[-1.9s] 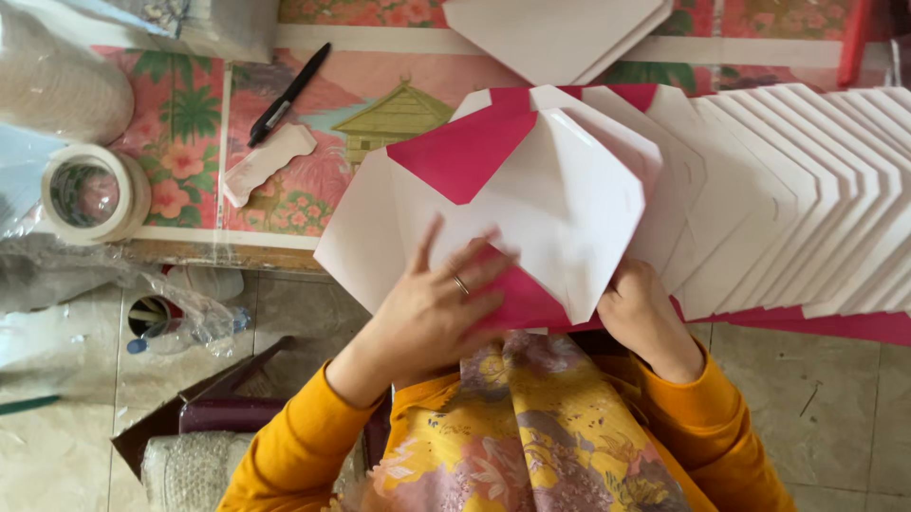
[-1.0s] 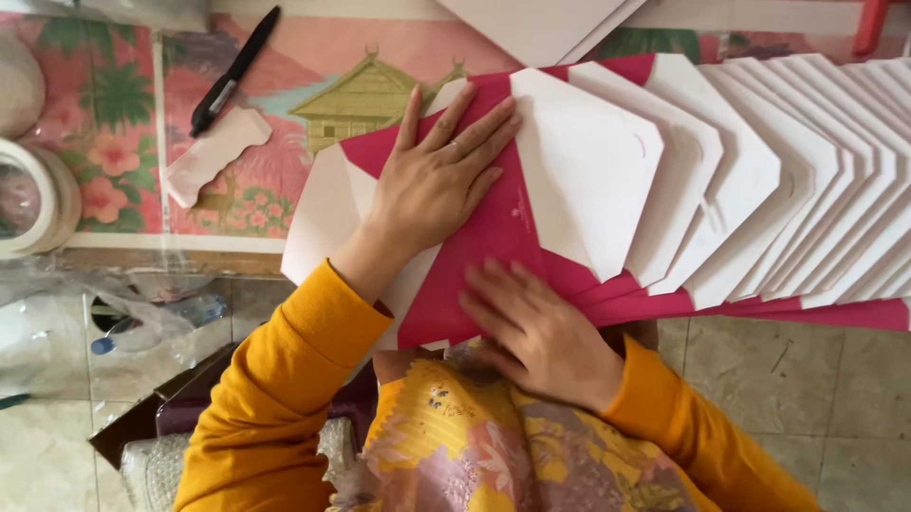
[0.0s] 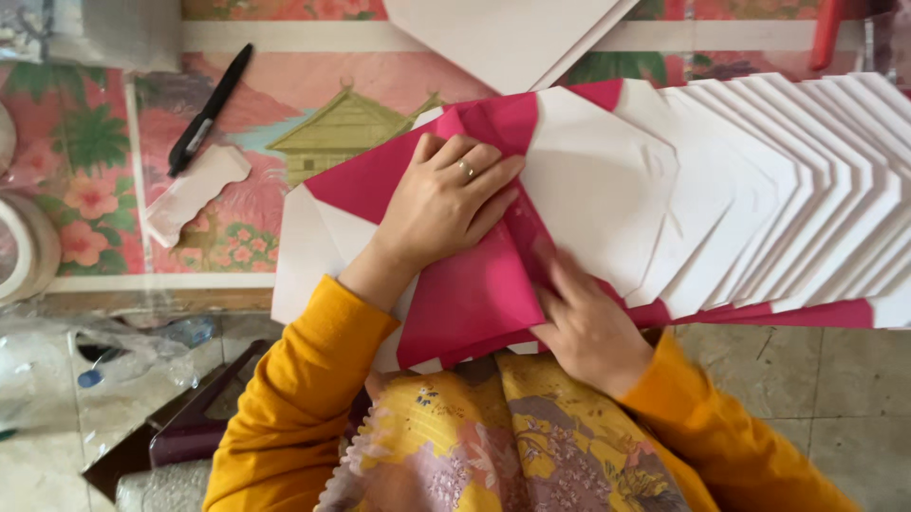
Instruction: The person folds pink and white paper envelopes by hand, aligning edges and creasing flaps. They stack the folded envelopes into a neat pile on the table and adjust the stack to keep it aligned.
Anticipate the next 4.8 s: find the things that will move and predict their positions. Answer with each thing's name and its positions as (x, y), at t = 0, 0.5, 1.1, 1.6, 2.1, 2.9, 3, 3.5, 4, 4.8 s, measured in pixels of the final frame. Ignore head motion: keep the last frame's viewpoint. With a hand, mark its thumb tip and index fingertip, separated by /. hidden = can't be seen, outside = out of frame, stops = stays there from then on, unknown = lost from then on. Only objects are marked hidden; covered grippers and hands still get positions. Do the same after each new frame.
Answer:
stack of pink and white envelopes: (555, 225) (602, 223) (590, 227) (597, 226) (622, 216) (650, 219) (647, 216) (667, 217) (668, 213) (687, 202)
left hand: (515, 188)/(519, 168) (539, 226)/(528, 213) (520, 214)/(523, 209) (531, 212)/(527, 208) (580, 197)/(577, 190) (601, 214)/(585, 201) (607, 212)/(592, 196) (660, 216)/(661, 183) (655, 225)/(635, 205) (642, 213)/(625, 208)
right hand: (520, 314)/(518, 303) (652, 223)/(663, 214) (656, 134)/(673, 132) (680, 162)/(646, 142) (561, 207)/(547, 198) (747, 176)/(715, 179) (701, 192)/(683, 168) (612, 217)/(604, 209) (742, 192)/(757, 165) (778, 299)/(743, 251)

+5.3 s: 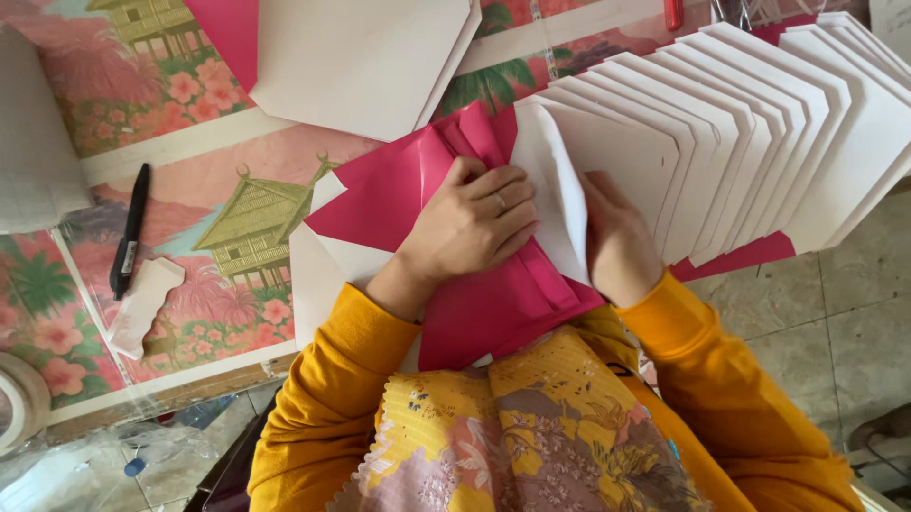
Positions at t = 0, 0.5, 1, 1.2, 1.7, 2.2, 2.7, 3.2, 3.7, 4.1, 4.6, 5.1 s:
stack of pink and white envelopes: (555, 210) (576, 205) (574, 206) (575, 208) (560, 209) (571, 211) (572, 205) (565, 208) (582, 203) (575, 201) (583, 201) (590, 201)
left hand: (538, 222)/(531, 212) (559, 225)/(570, 186) (569, 223)/(556, 210) (568, 234)/(554, 217) (549, 236)/(547, 224) (560, 214)/(555, 207) (559, 208)/(560, 205) (497, 257)/(502, 247) (581, 212)/(576, 189) (513, 251)/(516, 235) (595, 217)/(585, 182) (561, 232)/(565, 215)
right hand: (573, 199)/(551, 162) (620, 189)/(605, 183) (645, 158)/(648, 132) (558, 126)/(542, 112) (524, 145)/(509, 126) (684, 218)/(674, 219) (620, 201)/(597, 189) (557, 213)/(523, 184) (671, 152)/(668, 140) (578, 201)/(555, 161) (678, 146)/(681, 118) (565, 205)/(541, 183)

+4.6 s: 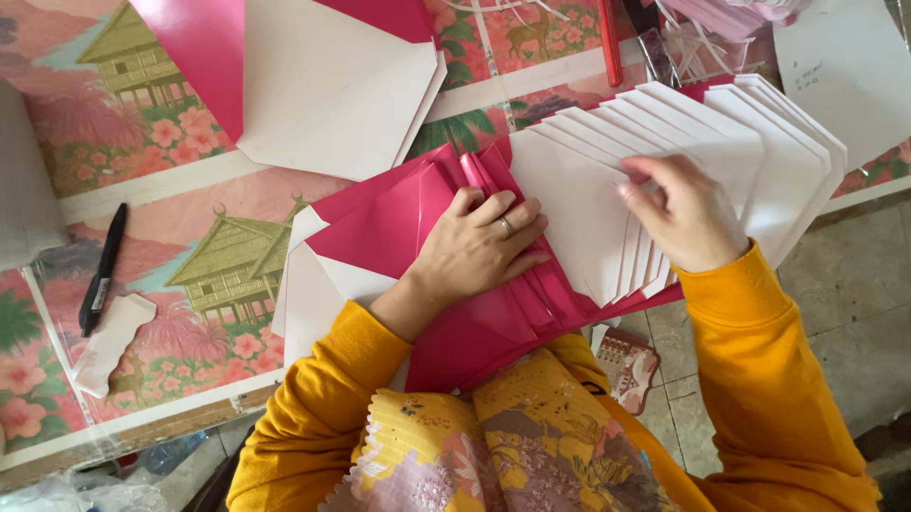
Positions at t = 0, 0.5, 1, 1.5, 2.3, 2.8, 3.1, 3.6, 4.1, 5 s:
stack of pink and white envelopes: (541, 238) (545, 238) (541, 234) (544, 235) (552, 234) (558, 229) (562, 228) (575, 230) (572, 231) (565, 230)
left hand: (549, 253)/(540, 221) (515, 268)/(520, 252) (559, 239)/(552, 209) (569, 235)/(568, 196) (582, 224)/(579, 201) (591, 218)/(580, 200) (589, 208)/(597, 156) (636, 197)/(652, 191) (639, 204)/(636, 202) (579, 225)/(563, 225)
right hand: (624, 188)/(625, 163) (525, 241)/(503, 220) (666, 177)/(631, 174) (593, 213)/(582, 200) (585, 221)/(569, 212) (683, 186)/(678, 160) (660, 198)/(653, 175) (660, 213)/(652, 201) (694, 183)/(699, 177) (577, 203)/(565, 177)

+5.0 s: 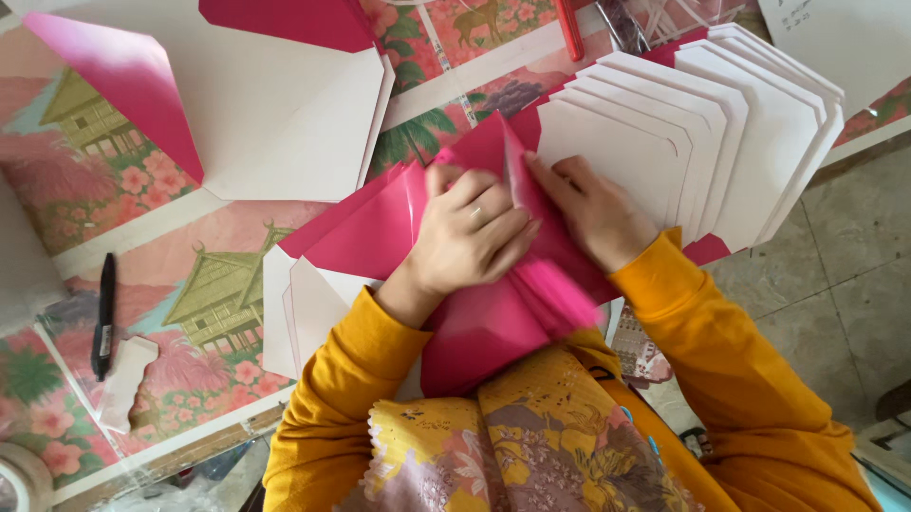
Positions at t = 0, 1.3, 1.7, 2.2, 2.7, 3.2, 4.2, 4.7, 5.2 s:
stack of pink and white envelopes: (534, 228) (546, 227) (548, 223) (556, 222) (546, 222) (550, 225) (590, 209) (560, 219) (543, 223)
left hand: (536, 229)/(523, 228) (590, 219)/(590, 176) (595, 217)/(586, 190) (583, 235)/(564, 228) (608, 206)/(605, 180) (610, 210)/(602, 182) (616, 198)/(618, 166) (598, 217)/(591, 204) (621, 190)/(621, 160)
right hand: (550, 194)/(535, 167) (682, 147)/(672, 133) (692, 134)/(688, 94) (601, 193)/(584, 170) (706, 122)/(718, 95) (724, 131)/(706, 128) (724, 135)/(745, 108) (595, 180)/(575, 169) (755, 99)/(737, 92)

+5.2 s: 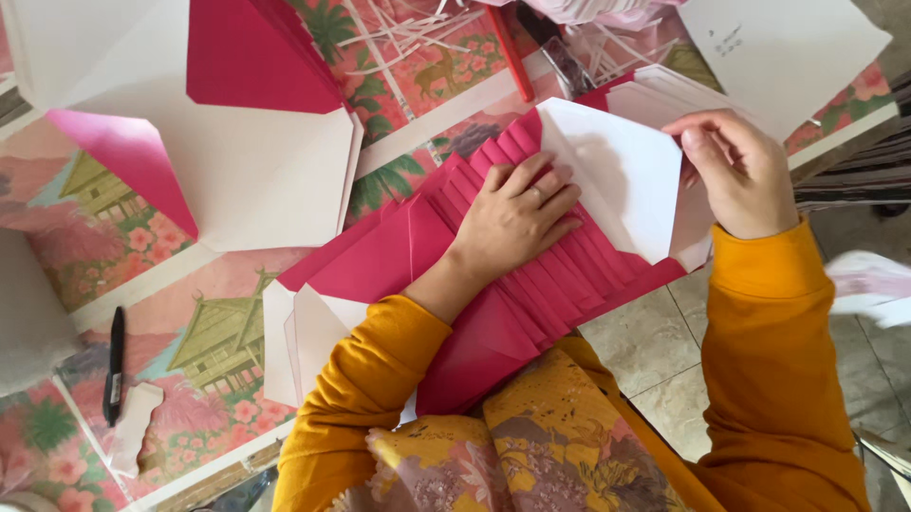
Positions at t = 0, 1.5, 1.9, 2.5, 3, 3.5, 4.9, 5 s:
stack of pink and white envelopes: (512, 253) (516, 249) (510, 250) (492, 265) (487, 267) (478, 264) (487, 251) (490, 251)
left hand: (580, 218)/(576, 191) (591, 203)/(590, 180) (590, 205)/(589, 185) (609, 214)/(602, 186) (604, 216)/(592, 199) (601, 218)/(591, 207) (609, 218)/(606, 191) (608, 222)/(609, 191)
right hand: (692, 128)/(677, 121) (683, 177)/(675, 168) (700, 198)/(665, 212) (613, 206)/(608, 183) (701, 163)/(709, 144) (668, 177)/(689, 158) (672, 165)/(688, 142) (662, 170)/(678, 147)

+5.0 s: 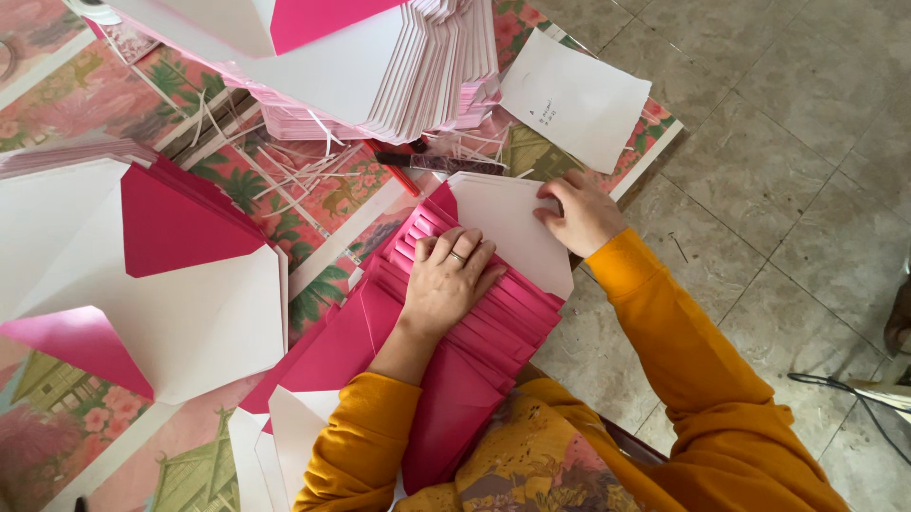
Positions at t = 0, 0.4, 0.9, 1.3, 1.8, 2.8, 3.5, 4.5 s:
left hand: (501, 269)/(491, 246) (502, 268)/(489, 248) (499, 266)/(485, 248) (499, 268)/(487, 250) (501, 264)/(489, 248) (496, 258)/(486, 247) (491, 251)/(482, 238) (482, 274)/(480, 268)
right hand: (540, 217)/(544, 197) (526, 205)/(539, 182) (542, 204)/(549, 185) (537, 213)/(544, 187) (538, 221)/(538, 206) (558, 247)/(515, 238) (505, 261)/(499, 266) (502, 260)/(488, 253)

